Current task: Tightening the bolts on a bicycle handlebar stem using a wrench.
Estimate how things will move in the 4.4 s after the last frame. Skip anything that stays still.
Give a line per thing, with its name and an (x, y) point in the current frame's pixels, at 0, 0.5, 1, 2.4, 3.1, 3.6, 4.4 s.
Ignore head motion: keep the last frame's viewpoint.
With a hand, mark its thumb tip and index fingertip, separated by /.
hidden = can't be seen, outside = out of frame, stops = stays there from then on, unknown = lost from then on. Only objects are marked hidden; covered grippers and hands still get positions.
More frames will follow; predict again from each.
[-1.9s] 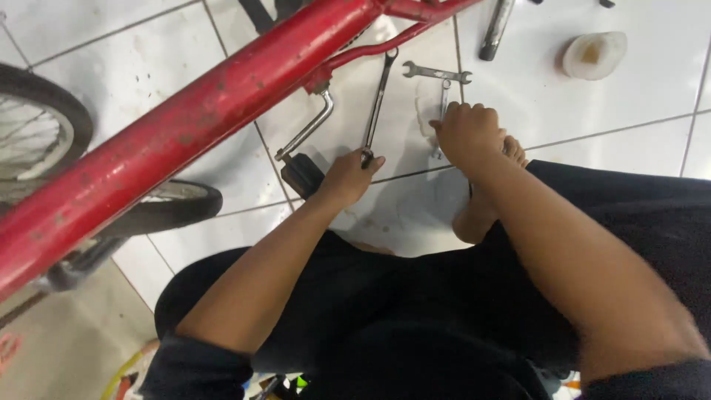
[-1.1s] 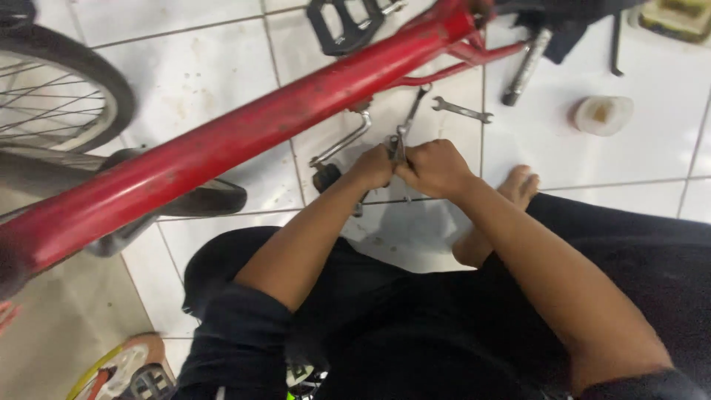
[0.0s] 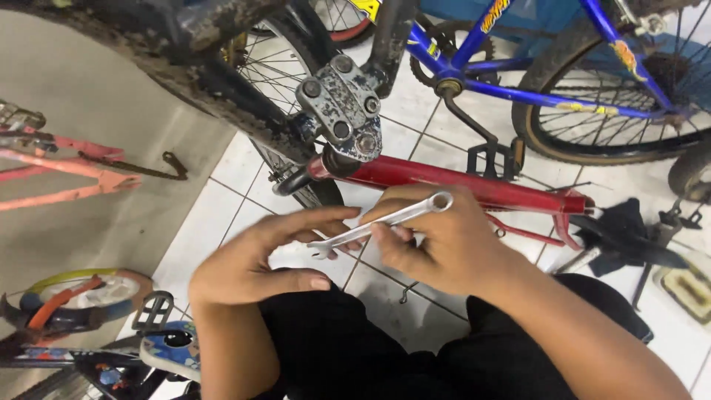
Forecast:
silver combination wrench: (381, 223) (349, 208) (414, 182) (394, 143) (401, 140) (406, 146) (397, 133)
left hand: (332, 277)/(357, 213) (307, 228)/(317, 234) (409, 224)/(407, 214) (332, 141)/(305, 83) (337, 138)/(312, 107) (338, 143)/(306, 121) (361, 174)/(313, 109)
right hand: (374, 228)/(375, 237) (398, 184)/(380, 207) (438, 148)/(396, 169) (397, 132)/(374, 123) (412, 136)/(408, 173) (398, 159)/(397, 171) (399, 138)/(409, 163)

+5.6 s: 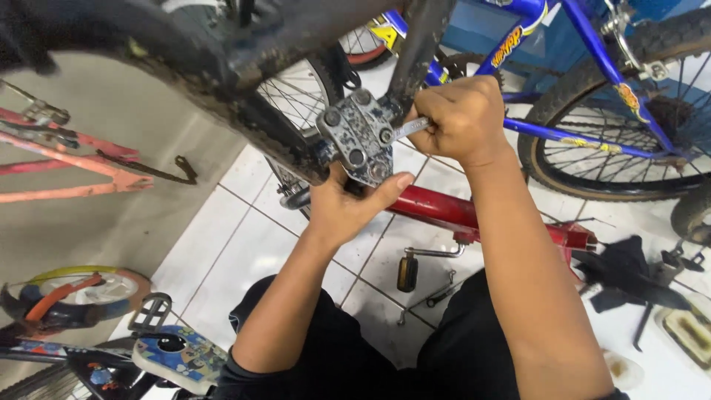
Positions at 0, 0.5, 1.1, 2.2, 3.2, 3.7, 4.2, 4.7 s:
silver combination wrench: (416, 127) (422, 140) (418, 164) (406, 163) (417, 123) (414, 132) (419, 99) (417, 115)
left hand: (400, 169)/(376, 150) (355, 188)/(365, 181) (357, 177)/(353, 152) (368, 180)/(356, 159) (368, 178)/(345, 168) (370, 177)/(354, 123) (368, 176)/(332, 117) (373, 174)/(342, 123)
right hand: (411, 102)/(436, 128) (424, 120)/(448, 149) (416, 171)/(426, 183) (413, 174)/(405, 155) (420, 125)/(419, 113) (426, 130)/(417, 123) (421, 103)/(410, 94) (427, 113)/(420, 105)

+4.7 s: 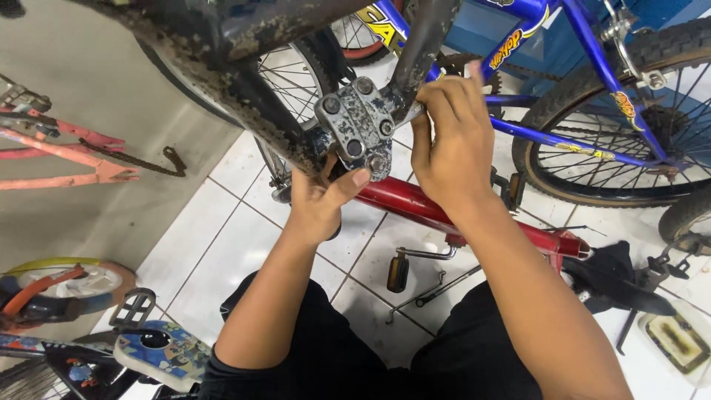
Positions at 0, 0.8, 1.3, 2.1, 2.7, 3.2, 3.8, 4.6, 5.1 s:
silver combination wrench: (413, 111) (399, 182) (403, 152) (433, 172) (400, 195) (364, 203) (363, 206) (389, 229) (381, 230)
chipped black bicycle handlebar: (289, 20) (308, 17) (306, 29) (311, 20) (343, 7) (359, 6) (361, 3) (342, 2) (337, 11)
left hand: (366, 171)/(336, 117) (352, 173)/(328, 123) (352, 170)/(340, 129) (353, 172)/(333, 124) (374, 174)/(328, 96) (310, 180)/(318, 116) (309, 168)/(315, 119) (332, 177)/(333, 167) (335, 169)/(336, 156)
right hand: (424, 109)/(417, 101) (419, 205)/(395, 201) (417, 163)/(415, 185) (424, 167)/(422, 150) (398, 159)/(381, 130) (345, 146)/(333, 104) (349, 148)/(338, 104) (382, 177)/(367, 140) (385, 171)/(368, 137)

